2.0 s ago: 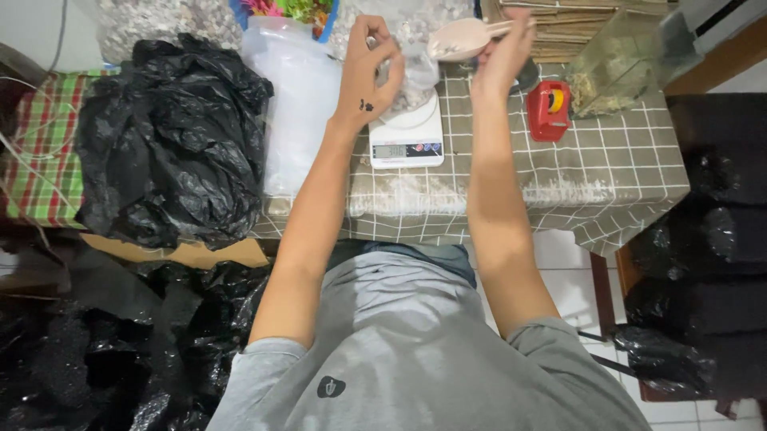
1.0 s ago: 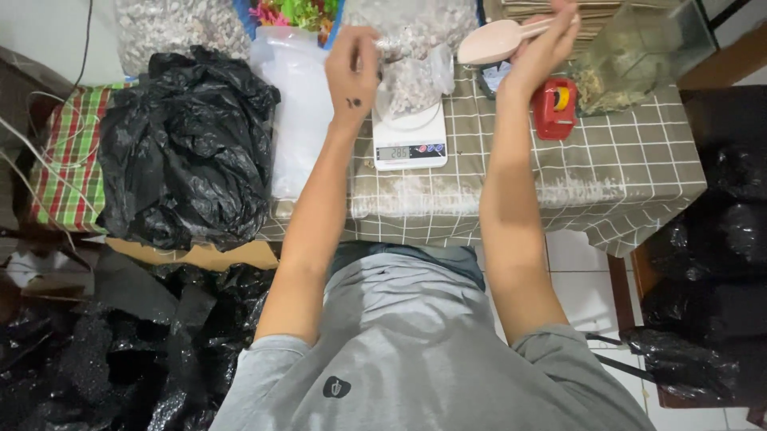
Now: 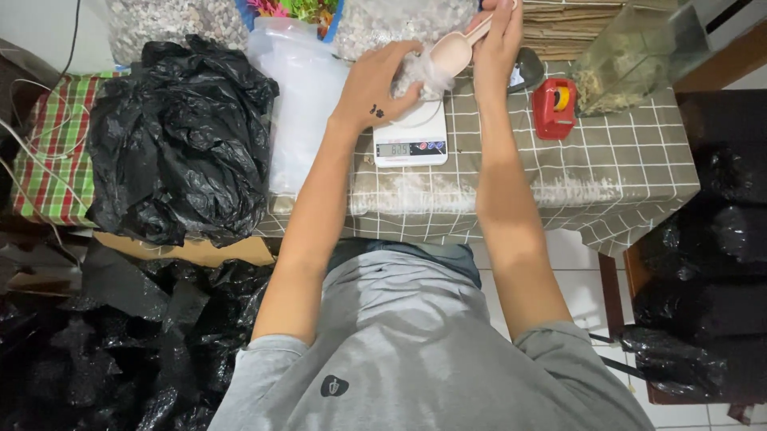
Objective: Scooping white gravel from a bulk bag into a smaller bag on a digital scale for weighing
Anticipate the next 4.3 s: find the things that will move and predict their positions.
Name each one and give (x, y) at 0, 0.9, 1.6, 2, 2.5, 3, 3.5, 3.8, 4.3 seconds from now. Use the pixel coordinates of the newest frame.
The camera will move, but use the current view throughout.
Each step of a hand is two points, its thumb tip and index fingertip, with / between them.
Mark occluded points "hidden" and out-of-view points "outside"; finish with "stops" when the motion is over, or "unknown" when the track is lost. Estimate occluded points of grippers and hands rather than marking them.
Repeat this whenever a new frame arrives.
pale pink plastic scoop: (458, 49) (457, 44) (462, 22) (465, 7) (478, 53) (457, 54) (459, 54) (459, 53) (448, 58)
left hand: (420, 86)/(422, 52) (416, 63)/(435, 43) (382, 57)/(398, 55) (312, 17)/(332, 16) (398, 47)/(407, 40) (411, 58)/(424, 59) (416, 95)/(429, 51) (427, 92)/(432, 48) (423, 88)/(429, 48)
right hand: (508, 2)/(487, 10) (496, 11)/(474, 14) outside outside/(512, 1) (541, 14)/(520, 24) (504, 18)/(494, 23) (511, 17)/(491, 17) (514, 16)/(494, 21) (490, 23)/(477, 35)

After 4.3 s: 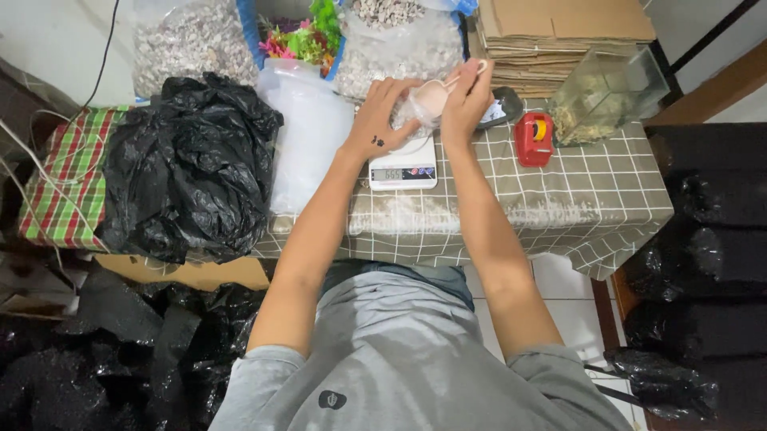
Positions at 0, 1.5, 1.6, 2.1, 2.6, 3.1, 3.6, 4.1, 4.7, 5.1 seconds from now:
pale pink plastic scoop: (439, 93) (458, 83) (460, 71) (433, 29) (458, 86) (447, 93) (443, 94) (446, 88) (460, 43) (457, 39)
left hand: (417, 120)/(422, 86) (392, 105)/(393, 94) (388, 103)/(392, 92) (379, 82)/(391, 100) (391, 87)/(394, 105) (428, 130)/(417, 87) (423, 126)/(416, 85) (409, 98)/(420, 76) (386, 108)/(396, 99) (341, 68)/(351, 59)
right hand: (474, 65)/(463, 75) (507, 66)/(490, 68) (514, 57)/(497, 63) (452, 35)/(448, 23) (505, 53)/(495, 44) (484, 55)/(471, 60) (473, 67)/(464, 73) (483, 64)/(470, 69) (512, 39)/(509, 35) (484, 29)/(475, 29)

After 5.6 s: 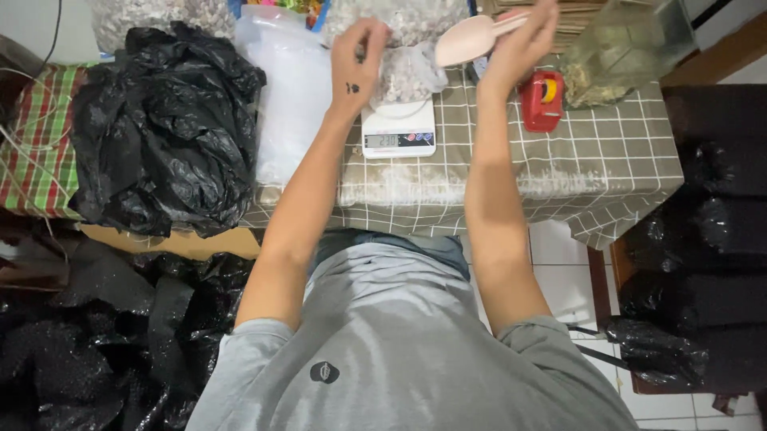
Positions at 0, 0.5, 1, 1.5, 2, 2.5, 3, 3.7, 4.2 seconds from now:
pale pink plastic scoop: (473, 37) (434, 46) (458, 48) (450, 55) (437, 59) (456, 55) outside (468, 23) (466, 27)
small clear bag of gravel: (407, 75) (409, 75) (412, 76) (413, 76) (406, 79) (418, 79) (399, 74) (406, 73) (401, 56)
left hand: (379, 29)/(383, 48) (408, 35)/(402, 52) (406, 76)/(401, 49) (395, 94)/(404, 53) (394, 88)/(403, 53) (409, 67)/(422, 64) (379, 50)/(368, 70) (403, 44)/(398, 45) (402, 19)/(396, 25)
right hand: (548, 6)/(519, 13) (456, 11)/(459, 2) (479, 18)/(478, 14) (478, 27)/(473, 28) (458, 29)/(455, 38) (491, 32)/(484, 42) outside (513, 11)/(498, 7) (513, 12)/(497, 7)

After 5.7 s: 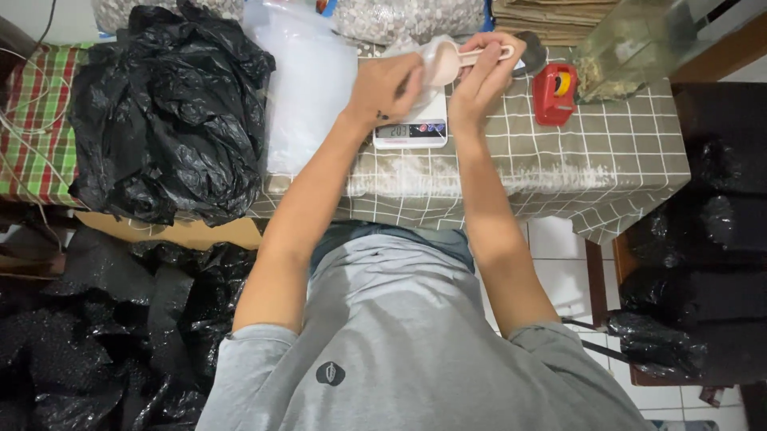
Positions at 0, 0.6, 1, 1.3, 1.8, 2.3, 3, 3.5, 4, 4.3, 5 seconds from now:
pale pink plastic scoop: (451, 62) (456, 56) (455, 57) (456, 57) (458, 48) (467, 50) outside (493, 18) (467, 41) (465, 40) (452, 44)
small clear bag of gravel: (423, 74) (409, 69) (411, 70) (414, 70) (421, 59) (416, 58) (418, 66) (421, 63) (422, 64) (417, 66) (417, 70)
left hand: (416, 69)/(416, 81) (401, 80)/(410, 40) (410, 90)/(407, 49) (416, 88)/(411, 50) (429, 76)/(425, 20) (405, 62)/(410, 54) (377, 50)/(399, 38) (381, 49)/(405, 42) (397, 48)/(409, 51) (385, 65)/(403, 50) (410, 73)/(417, 47)
right hand: (498, 47)/(485, 47) (507, 33)/(484, 41) (501, 32)/(481, 42) (501, 32)/(486, 40) (504, 32)/(488, 38) (529, 33)/(512, 44) outside (569, 16)/(546, 6) (519, 4)/(503, 5) (508, 3)/(494, 8) (497, 4)/(475, 21)

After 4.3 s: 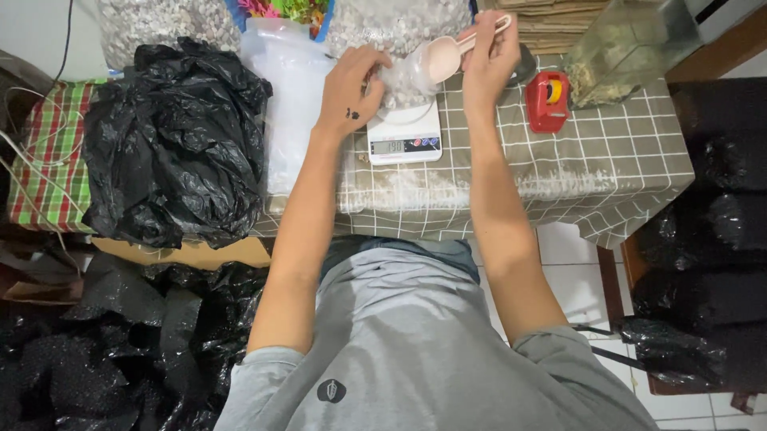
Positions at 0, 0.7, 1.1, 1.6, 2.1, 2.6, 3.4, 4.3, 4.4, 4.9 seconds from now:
pale pink plastic scoop: (451, 54) (439, 59) (442, 59) (473, 29) outside (491, 50) (449, 67) (438, 64) (450, 61) hidden
left hand: (374, 83)/(390, 68) (398, 89)/(403, 64) (394, 89)/(404, 65) (353, 59)/(367, 39) (344, 48)/(355, 31) (367, 56)/(381, 49) (418, 108)/(408, 65) (401, 85)/(404, 65) (386, 68)/(393, 69) (329, 45)/(347, 42)
right hand: (490, 17)/(476, 22) (479, 19)/(459, 36) (474, 28)/(460, 36) (536, 5)/(524, 9) outside (552, 19)/(531, 21) (482, 23)/(469, 29) (469, 35)/(460, 36) (478, 35)/(473, 33) (544, 6)/(538, 21)

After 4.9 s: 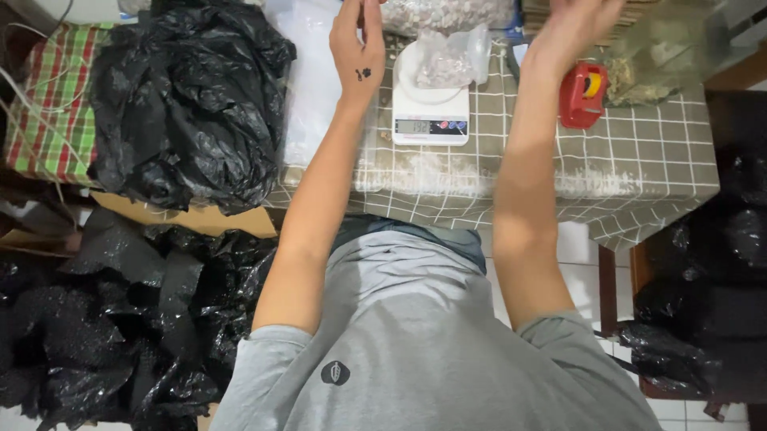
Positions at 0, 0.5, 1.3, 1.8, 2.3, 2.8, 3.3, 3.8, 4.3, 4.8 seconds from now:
pale pink plastic scoop: hidden hidden (492, 35) (482, 34) outside outside (511, 36) (497, 32) (478, 36) (466, 37)
left hand: (369, 5)/(388, 4) (388, 15)/(404, 4) (457, 88)/(453, 26) (455, 87)/(451, 27) outside outside/(363, 1) outside (409, 20)/(415, 26) (443, 61)/(448, 21) (442, 52)/(439, 37)
right hand: outside/(589, 4) (581, 3)/(596, 0) (542, 3)/(530, 6) (522, 4)/(517, 13) outside outside outside outside outside/(509, 5) outside/(506, 5)

